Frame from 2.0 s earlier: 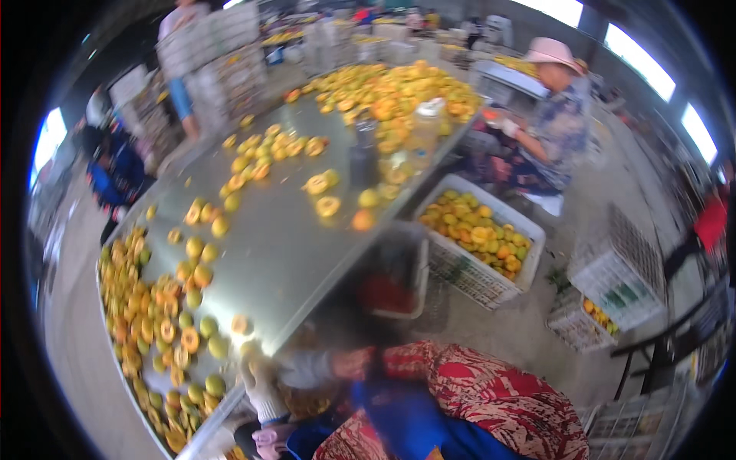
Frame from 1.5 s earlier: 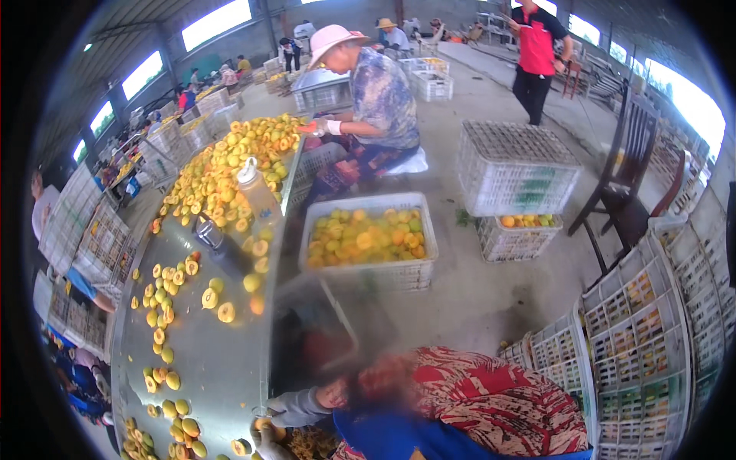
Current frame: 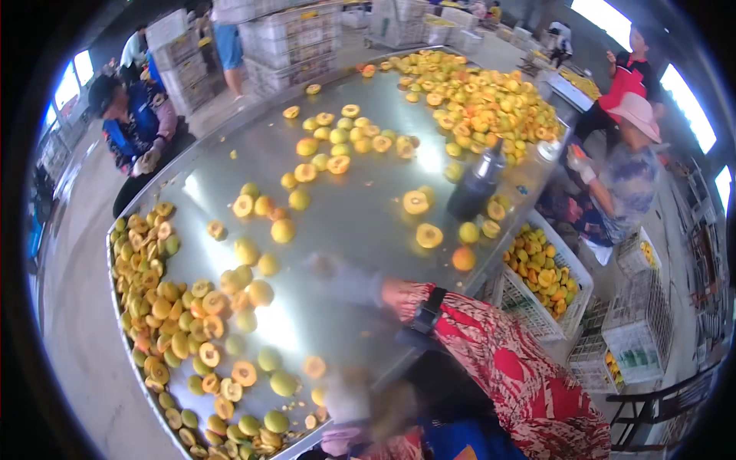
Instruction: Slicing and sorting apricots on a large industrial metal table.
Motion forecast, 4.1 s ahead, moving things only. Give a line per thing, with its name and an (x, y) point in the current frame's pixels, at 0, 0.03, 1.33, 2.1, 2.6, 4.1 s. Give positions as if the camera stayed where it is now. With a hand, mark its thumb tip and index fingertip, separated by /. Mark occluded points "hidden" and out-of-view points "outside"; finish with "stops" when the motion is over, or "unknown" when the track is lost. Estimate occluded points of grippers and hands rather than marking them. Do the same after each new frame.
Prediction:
left hand: (363, 372)/(354, 367) (363, 373)/(353, 369) (301, 420)/(298, 415) (345, 418)/(329, 400) (340, 413)/(335, 397) (328, 393)/(332, 374)
right hand: (323, 274)/(321, 266) (320, 272)/(318, 265) (504, 277)/(499, 268) (343, 412)/(340, 396) (344, 413)/(337, 398) (485, 394)/(487, 390)

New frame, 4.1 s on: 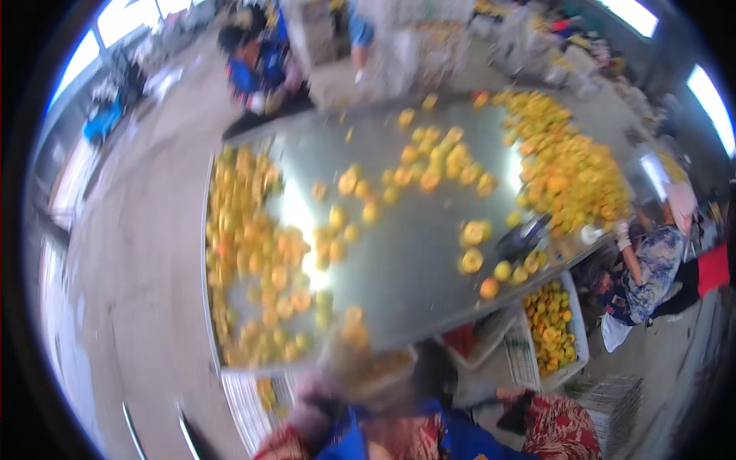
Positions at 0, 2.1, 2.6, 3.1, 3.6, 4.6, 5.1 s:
yellow apricot half: (354, 336) (282, 348) (330, 363) (332, 361) (331, 362) (332, 372) (331, 369)
left hand: (353, 336)/(361, 325) (267, 351)/(270, 336) (310, 362)/(320, 350) (312, 361)/(318, 350) (318, 361)/(318, 353) (315, 364)/(321, 359) (317, 362)/(325, 356)
right hand: (455, 394)/(457, 392) (372, 361)/(371, 362) (345, 376)/(346, 371) (340, 375)/(343, 369) (339, 385)/(334, 375) stops

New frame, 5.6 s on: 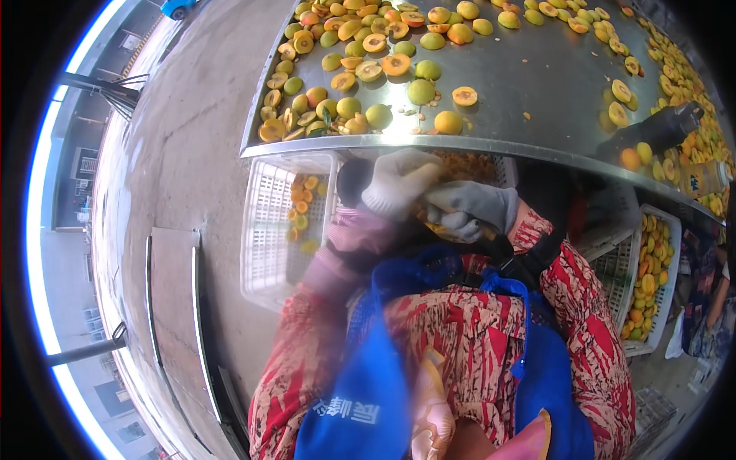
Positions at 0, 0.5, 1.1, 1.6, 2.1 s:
left hand: (431, 163)/(436, 162) (441, 178)/(439, 169) (414, 149)/(424, 152) (435, 163)/(441, 171) (313, 129)/(295, 123)
right hand: (427, 194)/(434, 215) (433, 203)/(436, 227) (433, 197)/(436, 219) (434, 203)/(437, 225) (448, 205)/(458, 201)

